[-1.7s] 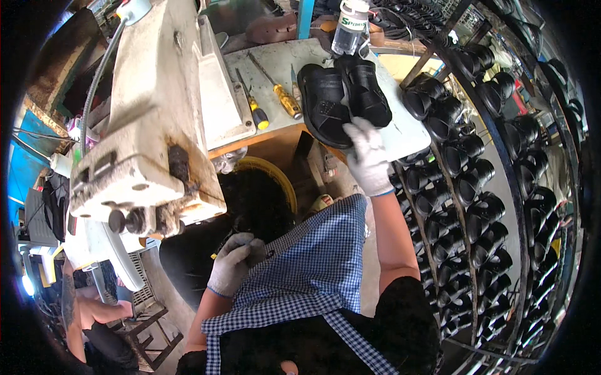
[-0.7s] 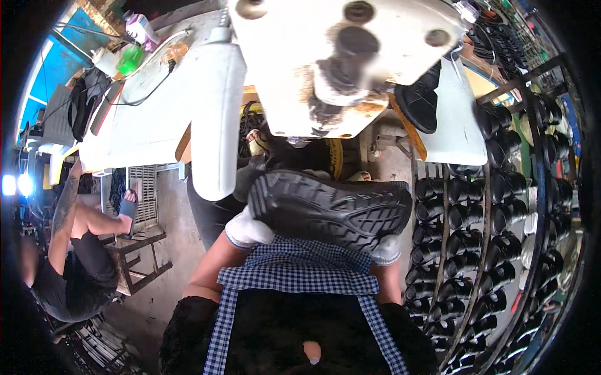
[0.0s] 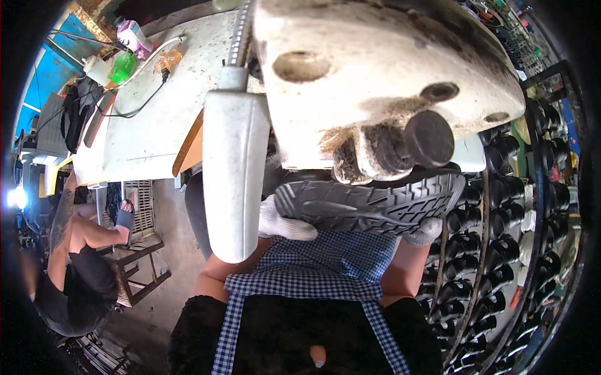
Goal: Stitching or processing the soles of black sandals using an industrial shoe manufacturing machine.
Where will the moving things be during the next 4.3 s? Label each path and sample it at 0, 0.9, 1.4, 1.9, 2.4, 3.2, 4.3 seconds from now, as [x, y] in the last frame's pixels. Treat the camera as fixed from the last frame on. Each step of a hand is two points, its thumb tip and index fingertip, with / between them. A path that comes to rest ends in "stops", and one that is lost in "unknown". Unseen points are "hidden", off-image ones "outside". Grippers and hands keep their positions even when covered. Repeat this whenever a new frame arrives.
black sandal: [368, 203] [272, 192] [283, 204] [305, 201] [332, 199] [325, 201] [299, 197]
left hand: [308, 237]/[325, 195] [182, 184]/[200, 163] [185, 208]/[206, 167] [270, 192]/[260, 166] [284, 191]/[279, 150] [268, 207]/[258, 187] [240, 207]/[230, 167]
right hand: [424, 224]/[426, 174] [281, 223]/[275, 185] [307, 231]/[280, 187] [320, 212]/[324, 175] [317, 209]/[322, 167] [374, 226]/[379, 197] [296, 217]/[293, 182]

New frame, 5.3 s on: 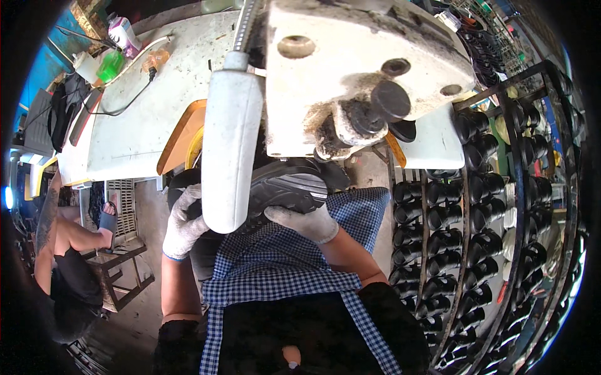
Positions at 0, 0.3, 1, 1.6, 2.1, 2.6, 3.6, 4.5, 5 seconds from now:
black sandal: [404, 129] [404, 129] [404, 129] [404, 129] [404, 129] [450, 119] hidden hidden hidden
black sandal: [272, 195] [279, 193] [318, 184] [333, 214] [447, 153] [430, 109] hidden hidden hidden
black sandal: hidden hidden hidden hidden hidden hidden hidden [380, 198] [430, 169]
black sandal: hidden hidden hidden hidden hidden hidden hidden [407, 210] [488, 185]
left hand: [220, 223]/[213, 190] [240, 217]/[234, 183] [290, 193]/[291, 174] [287, 203]/[312, 175] [279, 223]/[280, 206] [287, 220]/[289, 205] [418, 149]/[423, 143] [419, 146]/[425, 141] [369, 195]/[373, 187]
right hand: [265, 213]/[259, 189] [269, 214]/[266, 180] [385, 183]/[396, 148] [399, 232]/[365, 217] [437, 196]/[433, 204] [403, 120]/[409, 125] [389, 173]/[392, 177] [377, 208]/[390, 206] [421, 202]/[432, 200]

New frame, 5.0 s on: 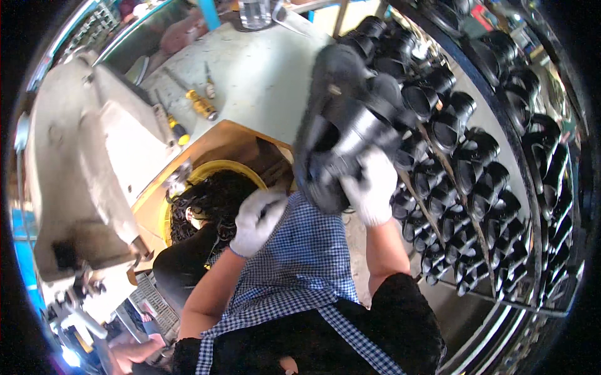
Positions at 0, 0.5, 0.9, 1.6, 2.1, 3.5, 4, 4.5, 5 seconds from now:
black sandal: [329, 129] [239, 254] [192, 275] [177, 267] [172, 273] [158, 285] [145, 281] [160, 271] [173, 267]
black sandal: [383, 111] [149, 211] stops
left hand: [279, 205]/[279, 195] [202, 266]/[217, 242] [172, 280]/[194, 245] [197, 288]/[208, 245] [153, 293]/[162, 259] [181, 265]/[175, 239] [174, 263]/[152, 245] [155, 273]/[151, 259] [128, 276]/[131, 256]
right hand: [345, 172]/[354, 163] [303, 204]/[293, 189] [302, 268]/[279, 231] [303, 231]/[287, 187] [219, 273]/[208, 234] [190, 268]/[171, 228] [197, 222]/[214, 153] [231, 258]/[212, 214] [191, 281]/[173, 270]

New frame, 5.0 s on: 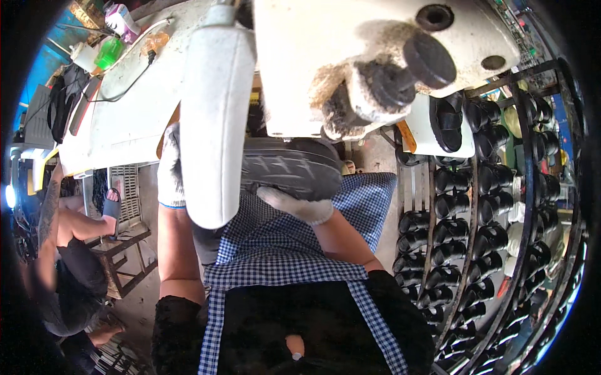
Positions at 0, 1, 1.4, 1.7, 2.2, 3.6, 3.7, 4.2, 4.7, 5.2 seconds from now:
black sandal: [268, 169] [340, 179] [444, 133] [437, 91] stops
black sandal: [447, 120] [447, 120] [447, 120] [447, 120] [488, 193] [303, 177] [286, 176] [256, 171] [286, 177] [319, 176]
left hand: [171, 142]/[186, 124] [284, 183]/[289, 155] [287, 192]/[296, 180] [290, 186]/[297, 177] [318, 191]/[336, 165] [219, 183]/[235, 150] [190, 150]/[211, 138] [178, 193]/[197, 159] [266, 170]/[259, 146] [271, 167]/[269, 137]
right hand: [256, 195]/[253, 171] [402, 197]/[399, 174] [435, 175]/[449, 166] [415, 145]/[426, 128] [494, 253]/[496, 227] [332, 210]/[349, 158] [301, 212]/[306, 167] [272, 212]/[257, 160] [296, 191]/[288, 145] [314, 186]/[323, 150]

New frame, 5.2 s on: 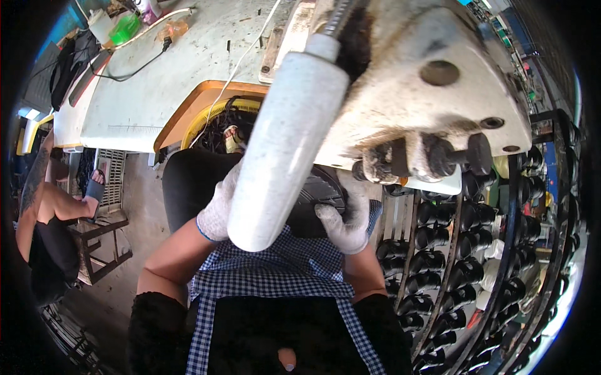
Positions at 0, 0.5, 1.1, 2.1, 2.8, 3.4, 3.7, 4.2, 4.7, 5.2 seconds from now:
black sandal: [442, 136] [442, 136] [442, 136] [442, 136] [442, 136] [442, 143] [399, 213] [393, 221] [390, 207] [390, 207]
black sandal: [316, 199] [324, 194] [296, 196] [329, 187] [338, 225] [439, 135] [410, 196] [389, 237] [384, 227] [384, 227]
left hand: [276, 185]/[275, 154] [274, 187]/[276, 153] [184, 160]/[207, 146] [300, 199]/[287, 154] [306, 201]/[318, 183] [283, 205]/[290, 199] [309, 196]/[312, 195] [284, 207]/[287, 202] [279, 209]/[281, 205] [272, 214]/[276, 211]
right hand: [314, 209]/[327, 175] [336, 189]/[340, 142] [299, 223]/[306, 195] [373, 201]/[376, 171] [364, 276]/[353, 255] [409, 143]/[418, 148] [371, 240]/[380, 240] [382, 229]/[382, 232] [378, 260]/[385, 268] [379, 267]/[383, 275]

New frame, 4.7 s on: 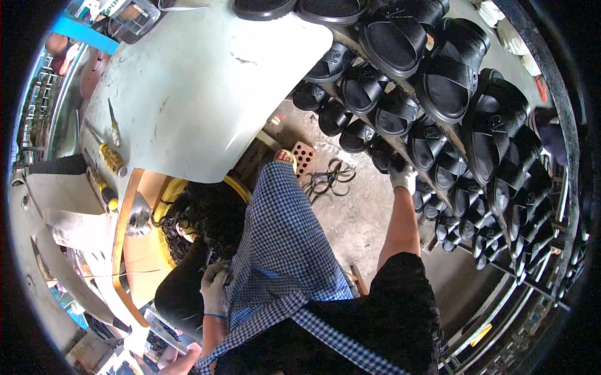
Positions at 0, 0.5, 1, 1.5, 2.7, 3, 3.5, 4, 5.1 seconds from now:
black sandal: [380, 153] [380, 153] [381, 154] [354, 194] [210, 310] [195, 305] [181, 285] [172, 311] [170, 323]
black sandal: [399, 163] [399, 163] [405, 161] [383, 193] [78, 329] stops
left hand: [223, 271]/[224, 264] [223, 281]/[225, 273] [228, 275]/[230, 267] [233, 275]/[235, 265] [171, 315]/[176, 292] [163, 313]/[172, 291] [180, 336]/[167, 283] [161, 331]/[153, 301] [153, 323]/[148, 296]
right hand: [392, 166]/[409, 161] [401, 170]/[414, 170] [383, 160]/[399, 145] [355, 217]/[369, 209] [248, 309]/[231, 276] [256, 312]/[232, 266] [241, 266]/[221, 221] [198, 323]/[182, 263] [154, 334]/[138, 301]

